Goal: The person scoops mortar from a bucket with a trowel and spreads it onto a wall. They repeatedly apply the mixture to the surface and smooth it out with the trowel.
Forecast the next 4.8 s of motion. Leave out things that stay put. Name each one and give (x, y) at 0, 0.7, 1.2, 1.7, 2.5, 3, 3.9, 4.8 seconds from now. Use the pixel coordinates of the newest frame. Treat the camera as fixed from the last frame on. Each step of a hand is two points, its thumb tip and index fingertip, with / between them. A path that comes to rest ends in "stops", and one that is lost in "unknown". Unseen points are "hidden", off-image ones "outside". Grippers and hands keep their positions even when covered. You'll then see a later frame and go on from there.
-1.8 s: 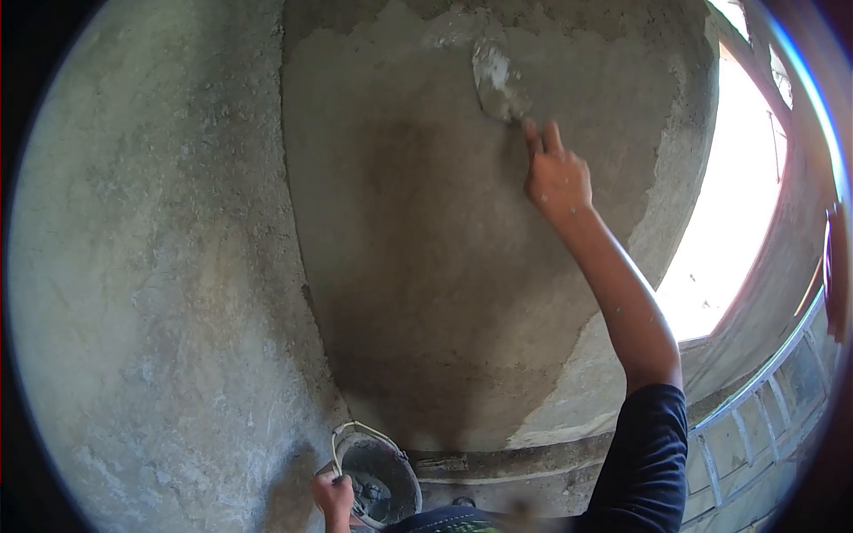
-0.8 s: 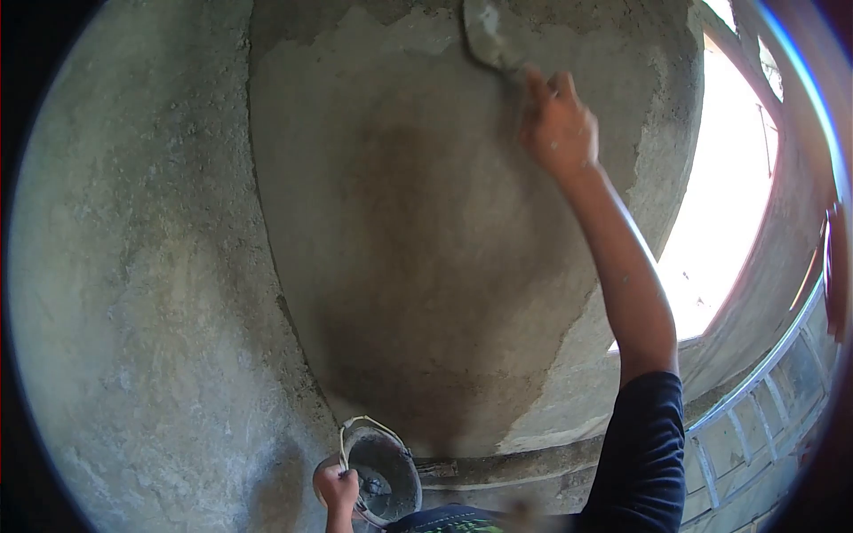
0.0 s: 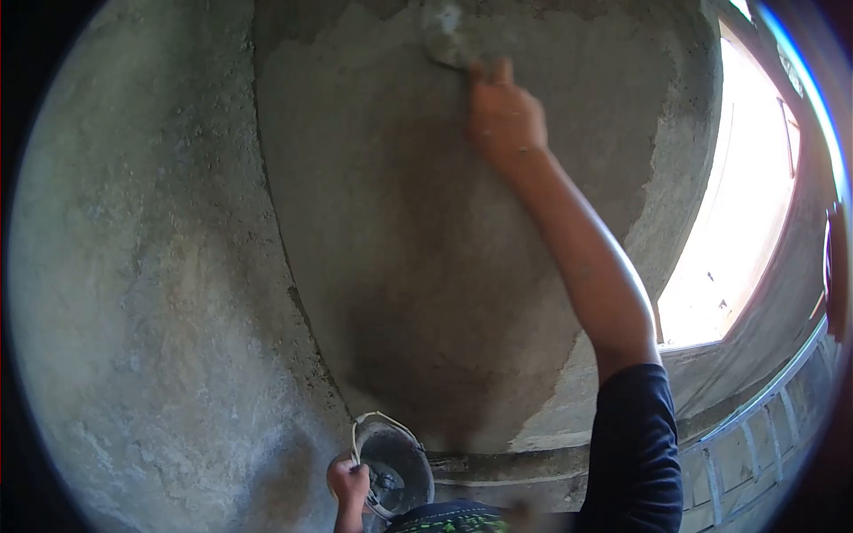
metal trowel with wooden handle: (456, 40) (398, 34) (365, 322) (439, 445) (448, 437) (495, 447) (469, 424) (565, 397)
mortar bucket with yellow handle: (392, 470) (370, 475) (357, 472) (364, 460) (403, 424) (408, 422) (426, 436) (417, 431)
left hand: (362, 467)/(359, 470) (343, 472)/(339, 476) (332, 472)/(328, 478) (332, 459)/(329, 463) (363, 423)/(366, 425) (364, 423)/(367, 424) (390, 429)/(389, 435) (370, 428)/(371, 430)
right hand: (479, 106)/(483, 82) (447, 102)/(438, 66) (416, 368)/(397, 336) (462, 480)/(450, 474) (497, 446)/(488, 430) (529, 464)/(526, 453) (518, 406)/(505, 397) (589, 423)/(586, 423)

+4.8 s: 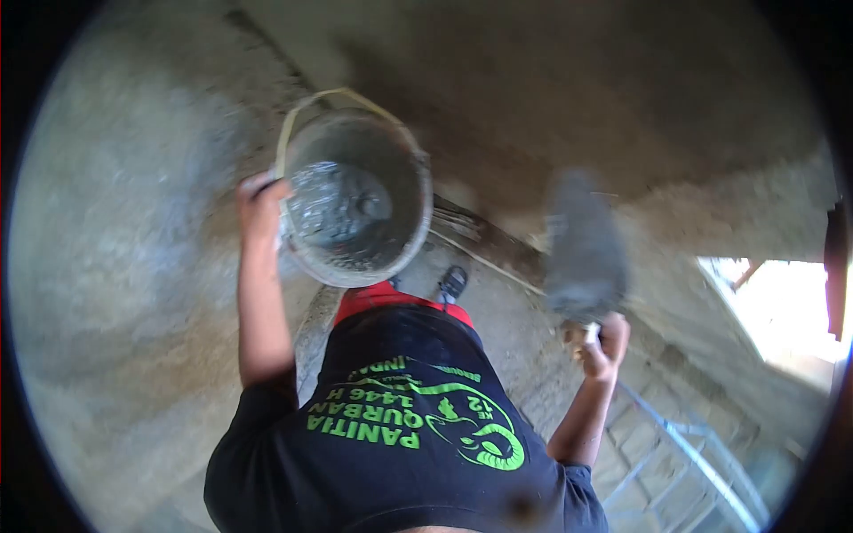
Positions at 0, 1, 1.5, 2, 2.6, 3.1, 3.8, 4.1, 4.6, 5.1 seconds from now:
metal trowel with wooden handle: (586, 264) (720, 324) (673, 272) (689, 283) (595, 243) (509, 304) (357, 214) (301, 250) (304, 251) (308, 266)
mortar bucket with yellow handle: (355, 199) (344, 214) (345, 214) (342, 213) (340, 219) (341, 215) (297, 226) (261, 230) (265, 233) (280, 232)
left hand: (283, 186)/(287, 188) (274, 201)/(278, 200) (276, 203)/(280, 200) (273, 199)/(277, 193) (274, 204)/(280, 199) (275, 206)/(276, 199) (259, 217)/(258, 224) (234, 219)/(229, 226) (243, 219)/(238, 227) (261, 215)/(256, 221)
right hand: (584, 336)/(583, 326) (663, 304)/(660, 306) (662, 291)/(658, 297) (649, 302)/(646, 306) (568, 255)/(587, 264) (494, 347)/(493, 334) (420, 256)/(425, 225) (354, 249)/(347, 220) (354, 246)/(358, 232) (349, 260)/(349, 247)

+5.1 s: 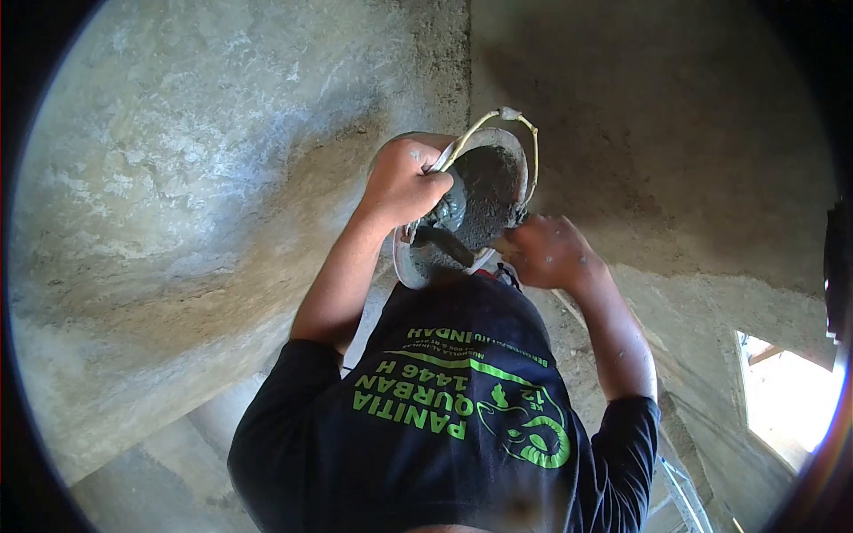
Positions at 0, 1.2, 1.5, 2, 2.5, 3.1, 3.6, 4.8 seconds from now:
metal trowel with wooden handle: (456, 251) (439, 227) (428, 218) (497, 218) (486, 218) (612, 122) hidden hidden
mortar bucket with yellow handle: (460, 209) (475, 209) (469, 204) (446, 198) (453, 196) (456, 176) (451, 170) (470, 173)
left hand: (439, 180)/(427, 184) (426, 193)/(410, 199) (415, 187)/(402, 195) (393, 180)/(395, 184) (405, 179)/(400, 186) (411, 156)/(409, 161) (412, 146)/(405, 155) (435, 147)/(430, 149)
right hand: (513, 260)/(509, 246) (492, 255)/(494, 251) (477, 244)/(473, 241) (539, 260)/(529, 248) (530, 256)/(518, 248) (637, 219)/(600, 201) unknown

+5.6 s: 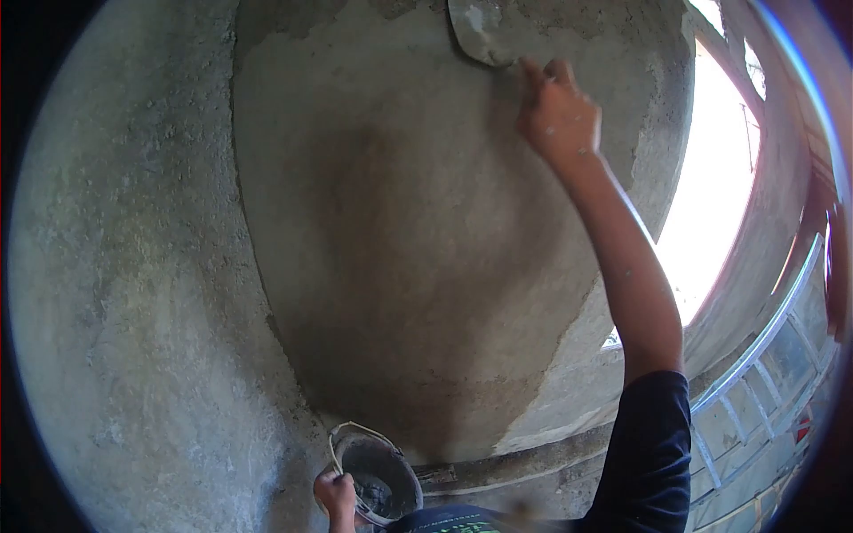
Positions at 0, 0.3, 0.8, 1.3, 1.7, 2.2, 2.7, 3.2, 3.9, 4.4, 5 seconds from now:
metal trowel with wooden handle: (484, 37) (450, 128) (524, 101) (509, 53) (464, 122) (414, 143) (405, 138) (395, 96) (426, 487) (404, 470) (407, 462)
mortar bucket with yellow handle: (378, 478) (377, 480) (383, 479) (390, 477) (390, 479) (386, 481) (383, 478) (370, 482) (365, 471) (383, 462) (418, 462)
left hand: (344, 479)/(341, 481) (344, 481)/(340, 483) (345, 482)/(340, 486) (355, 480)/(351, 481) (357, 481)/(353, 483) (353, 484)/(349, 487) (346, 483)/(343, 487) (344, 480)/(340, 483) (335, 471)/(334, 473) (349, 464)/(344, 472) (382, 466)/(380, 472)
right hand: (537, 108)/(529, 68) (527, 187)/(510, 141) (572, 173)/(562, 133) (545, 130)/(541, 87) (522, 203)/(515, 160) (484, 206)/(466, 157) (461, 216)/(443, 168) (443, 184)/(436, 139) (458, 497)/(456, 481) (441, 475)/(442, 478) (446, 474)/(443, 469)

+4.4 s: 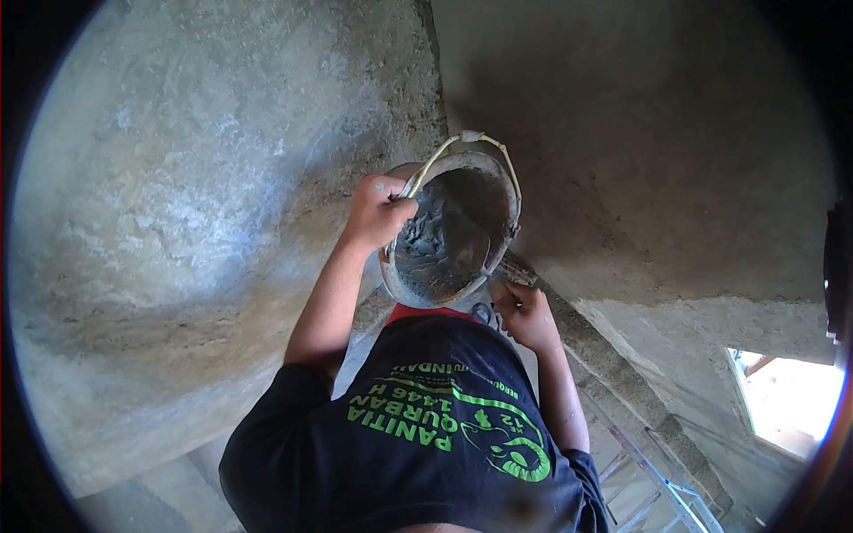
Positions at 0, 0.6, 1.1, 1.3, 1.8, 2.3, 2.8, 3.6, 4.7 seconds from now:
metal trowel with wooden handle: (469, 253) (480, 248) (449, 271) (483, 276) (584, 160) hidden hidden hidden hidden
mortar bucket with yellow handle: (448, 229) (484, 259) (485, 260) (470, 253) (442, 243) (414, 236) (391, 232) (388, 227) (391, 235)
left hand: (408, 204)/(397, 210) (441, 233)/(433, 238) (435, 235)/(433, 239) (417, 226)/(418, 228) (402, 225)/(401, 227) (385, 214)/(377, 219) (374, 212)/(363, 216) (368, 212)/(359, 215) (373, 221)/(361, 224)
right hand: (497, 293)/(497, 294) (502, 295)/(506, 287) (495, 312)/(491, 302) (529, 318)/(514, 323) (612, 307)/(585, 243) unknown

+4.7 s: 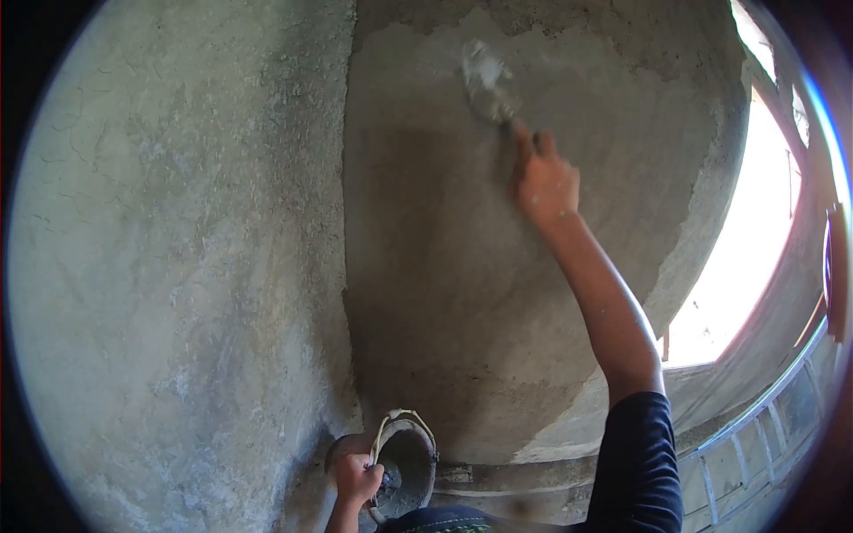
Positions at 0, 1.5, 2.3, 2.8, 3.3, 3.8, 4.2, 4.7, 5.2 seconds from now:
metal trowel with wooden handle: (494, 91) (496, 470) (499, 491) outside (507, 498) (503, 439) (540, 161) (529, 143) (507, 135)
mortar bucket with yellow handle: (396, 470) (439, 476) (505, 495) (512, 507) (493, 506) (447, 485) (424, 473) (409, 465) (409, 465)
left hand: (377, 467)/(367, 474) (419, 479)/(413, 487) (477, 505)/(477, 509) (485, 520)/(486, 523) (459, 518)/(462, 519) (411, 491)/(410, 493) (393, 473)/(389, 478) (377, 464)/(372, 469) (375, 462)/(370, 469)
right hand: (519, 187)/(514, 137) (513, 493)/(513, 492) (532, 498)/(525, 490) (532, 525)/(519, 520) (550, 493)/(536, 497) (554, 447)/(530, 456) (575, 237)/(586, 199) (576, 214)/(566, 174) (560, 209)/(548, 166)

